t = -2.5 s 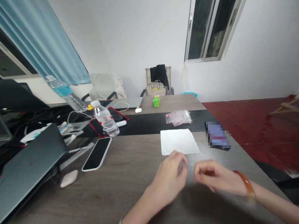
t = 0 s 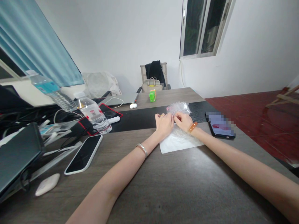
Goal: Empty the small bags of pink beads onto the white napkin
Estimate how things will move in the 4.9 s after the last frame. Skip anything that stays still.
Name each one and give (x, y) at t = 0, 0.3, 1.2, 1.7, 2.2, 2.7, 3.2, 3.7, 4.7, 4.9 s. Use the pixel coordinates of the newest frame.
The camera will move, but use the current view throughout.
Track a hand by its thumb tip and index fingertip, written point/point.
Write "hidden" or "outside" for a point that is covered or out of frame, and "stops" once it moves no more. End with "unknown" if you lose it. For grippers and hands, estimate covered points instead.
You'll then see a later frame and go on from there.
small clear plastic bag: (173, 117) (173, 116) (175, 116) (173, 115) (170, 113) stops
left hand: (172, 117)/(172, 120) (172, 116)/(172, 118) (174, 116)/(173, 118) (171, 113)/(171, 115) (166, 113)/(167, 115) (166, 113)/(165, 113) (167, 108)/(166, 111) (169, 112)/(165, 111) (168, 108)/(167, 107) (168, 109)/(163, 112)
right hand: (174, 117)/(176, 121) (175, 116)/(176, 120) (176, 117)/(178, 116) (174, 118)/(171, 115) (174, 115)/(174, 112) (175, 115)/(174, 113) (175, 119)/(172, 117) stops

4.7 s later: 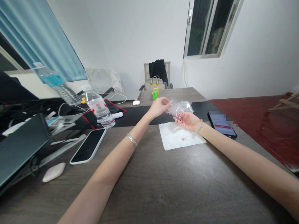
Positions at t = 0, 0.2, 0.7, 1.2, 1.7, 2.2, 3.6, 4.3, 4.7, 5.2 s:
small clear plastic bag: (175, 108) (172, 109) (176, 108) (176, 108) (176, 109) (179, 109) (174, 107) (148, 117) (143, 118) (136, 119)
left hand: (172, 105)/(170, 104) (171, 106)/(166, 109) (171, 107)/(171, 108) (171, 108)/(172, 107) (169, 108)/(173, 107) (173, 110)/(175, 106) (168, 108)/(169, 104) (150, 109)/(150, 108) (154, 113)/(148, 110) unknown

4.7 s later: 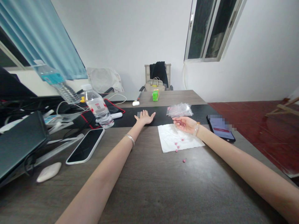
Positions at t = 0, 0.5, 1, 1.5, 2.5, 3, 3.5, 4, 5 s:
small clear plastic bag: (143, 119) (136, 120) (128, 121) (127, 118) stops
pink bead: (184, 161) (184, 161) (184, 161) (184, 161) (177, 128) hidden hidden hidden hidden
right hand: (176, 120)/(174, 118) (175, 122)/(174, 120) (175, 122)/(173, 121) (176, 132)/(174, 131) (179, 127)/(178, 127) (179, 127)/(178, 126) (179, 127)/(178, 125) (179, 126)/(178, 125) (180, 125)/(179, 122)

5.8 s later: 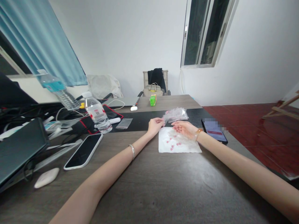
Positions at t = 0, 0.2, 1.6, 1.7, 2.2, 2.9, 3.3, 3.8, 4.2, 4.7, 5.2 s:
left hand: (163, 123)/(165, 121) (165, 122)/(167, 120) (169, 123)/(170, 123) (168, 123)/(170, 123) (168, 123)/(170, 123) (166, 122)/(167, 124) (167, 122)/(169, 123) (169, 121)/(169, 116) (163, 119)/(162, 124) (164, 117)/(162, 119) (164, 116)/(164, 115)
right hand: (174, 125)/(173, 124) (169, 122)/(169, 123) (169, 123)/(171, 124) (169, 124)/(170, 125) (170, 125)/(171, 125) (168, 127)/(170, 127) (170, 122)/(170, 124) (172, 122)/(171, 121) (173, 122)/(174, 123) stops

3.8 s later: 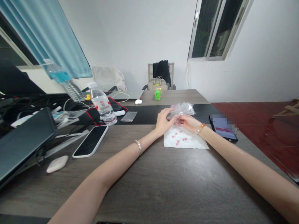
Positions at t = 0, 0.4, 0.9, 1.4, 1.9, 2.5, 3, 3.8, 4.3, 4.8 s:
small clear plastic bag: (175, 116) (174, 116) (175, 113) (176, 111) (178, 110) (180, 111) (181, 111) (181, 112) (180, 110) (177, 109)
left hand: (175, 116)/(175, 111) (168, 113)/(167, 119) (170, 112)/(168, 113) (170, 110)/(170, 110) (171, 113)/(172, 108) (174, 115)/(175, 111) (175, 117)/(177, 112) (175, 118)/(178, 112) (173, 116)/(175, 110) (170, 113)/(170, 110)

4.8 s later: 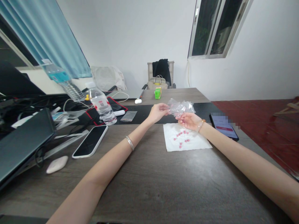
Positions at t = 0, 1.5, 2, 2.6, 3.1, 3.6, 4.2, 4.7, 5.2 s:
small clear plastic bag: (176, 108) (134, 118) hidden hidden (131, 116) stops
left hand: (170, 112)/(170, 109) (139, 115)/(134, 111) (144, 112)/(134, 109) (144, 113)/(137, 104) (166, 114)/(169, 112) (171, 114)/(173, 115) (174, 118)/(174, 119) stops
right hand: (181, 118)/(179, 115) (178, 118)/(175, 115) (177, 119)/(173, 116) (177, 120)/(173, 118) (173, 124)/(170, 121) (175, 120)/(172, 119) (177, 116)/(177, 115) (176, 116)/(174, 116) (175, 119)/(175, 117)

